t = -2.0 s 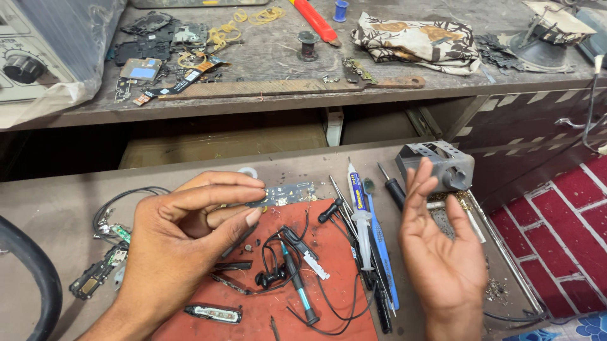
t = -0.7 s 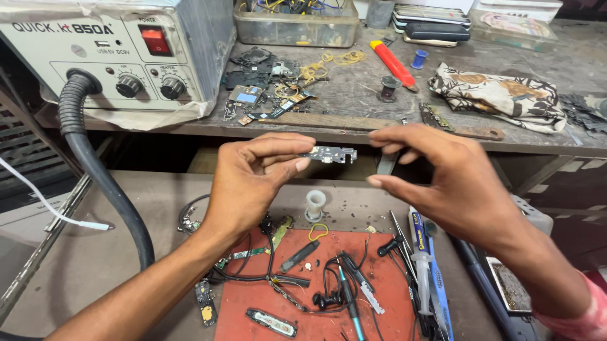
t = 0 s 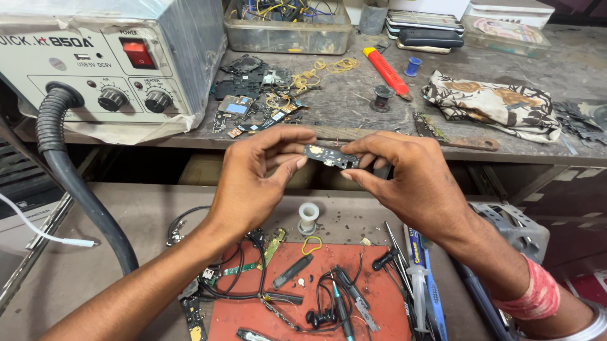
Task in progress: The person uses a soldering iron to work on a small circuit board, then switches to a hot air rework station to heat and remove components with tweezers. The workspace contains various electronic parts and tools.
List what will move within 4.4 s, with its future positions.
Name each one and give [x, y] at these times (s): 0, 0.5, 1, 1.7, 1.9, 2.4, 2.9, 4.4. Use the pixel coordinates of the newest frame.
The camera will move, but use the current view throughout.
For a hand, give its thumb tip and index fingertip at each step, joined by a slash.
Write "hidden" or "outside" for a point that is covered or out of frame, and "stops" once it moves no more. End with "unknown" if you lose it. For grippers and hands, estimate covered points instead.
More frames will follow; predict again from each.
small dark circuit board: [330, 157] [342, 151] [341, 151] [341, 149] [337, 148] [329, 149] stops
left hand: [305, 162]/[312, 134] [302, 142]/[309, 113] [304, 134]/[309, 112] [304, 135]/[298, 91] [303, 138]/[298, 92] [305, 138]/[300, 94] [268, 147]/[263, 94] [227, 127]/[235, 97]
right hand: [345, 175]/[344, 149] [355, 171]/[356, 149] [351, 171]/[356, 150] [342, 163]/[354, 148] [337, 160]/[350, 151] [322, 168]/[337, 154] [343, 185]/[352, 135] [349, 190]/[352, 140]

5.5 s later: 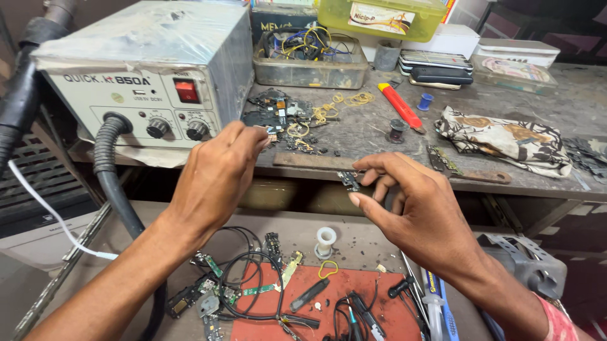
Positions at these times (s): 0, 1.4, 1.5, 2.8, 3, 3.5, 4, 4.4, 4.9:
black hot air gun: [27, 81] [7, 58] [8, 57] outside [10, 30] [86, 62] [202, 89] [238, 41] [276, 45]
left hand: [263, 145]/[262, 136] [43, 129]/[29, 86] [46, 130]/[31, 82] outside [13, 91]/[9, 43] [62, 94]/[92, 65] [165, 101]/[190, 64] [256, 106]/[251, 93] [295, 110]/[267, 28]
right hand: [356, 200]/[357, 168] [170, 92]/[163, 53] [172, 91]/[165, 53] [177, 89]/[166, 56] [177, 95]/[167, 57] [192, 106]/[161, 24] [247, 118]/[240, 70] [276, 77]/[278, 37] [282, 73]/[295, 47]

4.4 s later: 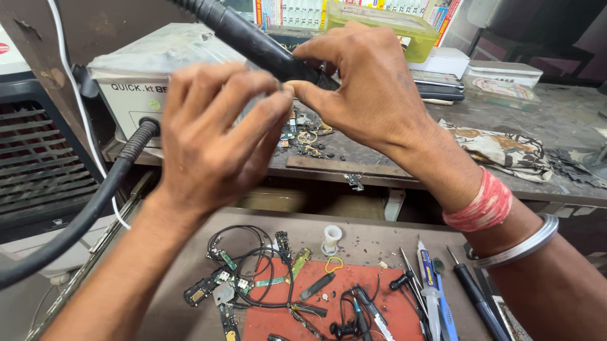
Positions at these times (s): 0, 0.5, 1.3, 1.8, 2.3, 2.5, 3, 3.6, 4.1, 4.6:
black hot air gun: [270, 55] [299, 59] [302, 71] [305, 73] [306, 79] [311, 87] [307, 84] [309, 88] [310, 97] [310, 98]
left hand: [282, 107]/[281, 95] [310, 114]/[289, 45] [309, 55]/[308, 64] [311, 55]/[306, 61] [312, 60]/[310, 70] [315, 61]/[311, 70] [309, 56]/[303, 61] [306, 58]/[302, 62] [304, 63]/[297, 62] [298, 69]/[298, 75]
right hand: [296, 85]/[300, 53] [301, 82]/[312, 61] [317, 93]/[320, 70] [317, 104]/[319, 75] [327, 114]/[330, 91] [346, 111]/[344, 92] [403, 154]/[402, 140] [405, 269]/[401, 252] [424, 275]/[430, 267] [434, 320]/[441, 296]

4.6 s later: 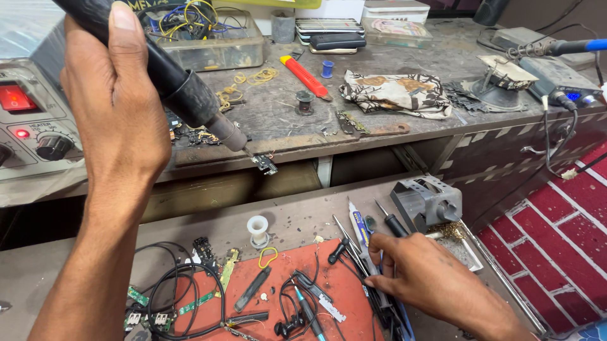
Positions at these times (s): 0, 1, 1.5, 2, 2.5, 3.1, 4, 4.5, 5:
black hot air gun: [161, 68] [157, 69] [162, 65] [163, 67] [169, 68] [171, 64] [167, 55] [166, 55] [169, 59]
black metal tweezers: hidden hidden [374, 284] [356, 230] [344, 202] [363, 126] [341, 133] [329, 142] [324, 145]
left hand: [116, 25]/[132, 35] [111, 22]/[127, 26] [119, 11]/[129, 24] [124, 16]/[125, 9] [134, 21]/[131, 14] [143, 18]/[137, 14] [151, 1]/outside [151, 3]/[129, 11] [154, 8]/[137, 12]
right hand: [372, 281]/[374, 255] [359, 269]/[369, 258] [362, 264]/[376, 260] [358, 214]/[354, 224] [345, 188]/[337, 177] [361, 130]/[338, 128] [318, 135]/[317, 130] [315, 142]/[309, 138] [316, 147]/[306, 138]

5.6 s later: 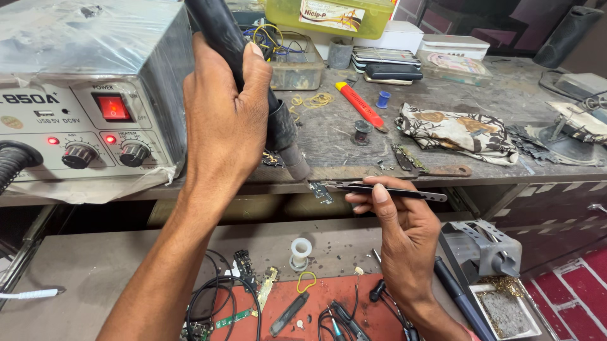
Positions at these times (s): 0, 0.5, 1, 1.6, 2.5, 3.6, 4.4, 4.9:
black metal tweezers: [384, 190] [385, 191] [385, 190] [390, 192] [383, 194] [372, 198] stops
right hand: [377, 190]/[365, 182] [382, 190]/[368, 183] [386, 192]/[373, 183] [376, 197]/[381, 185] [374, 197]/[375, 187] [365, 202]/[361, 191] stops

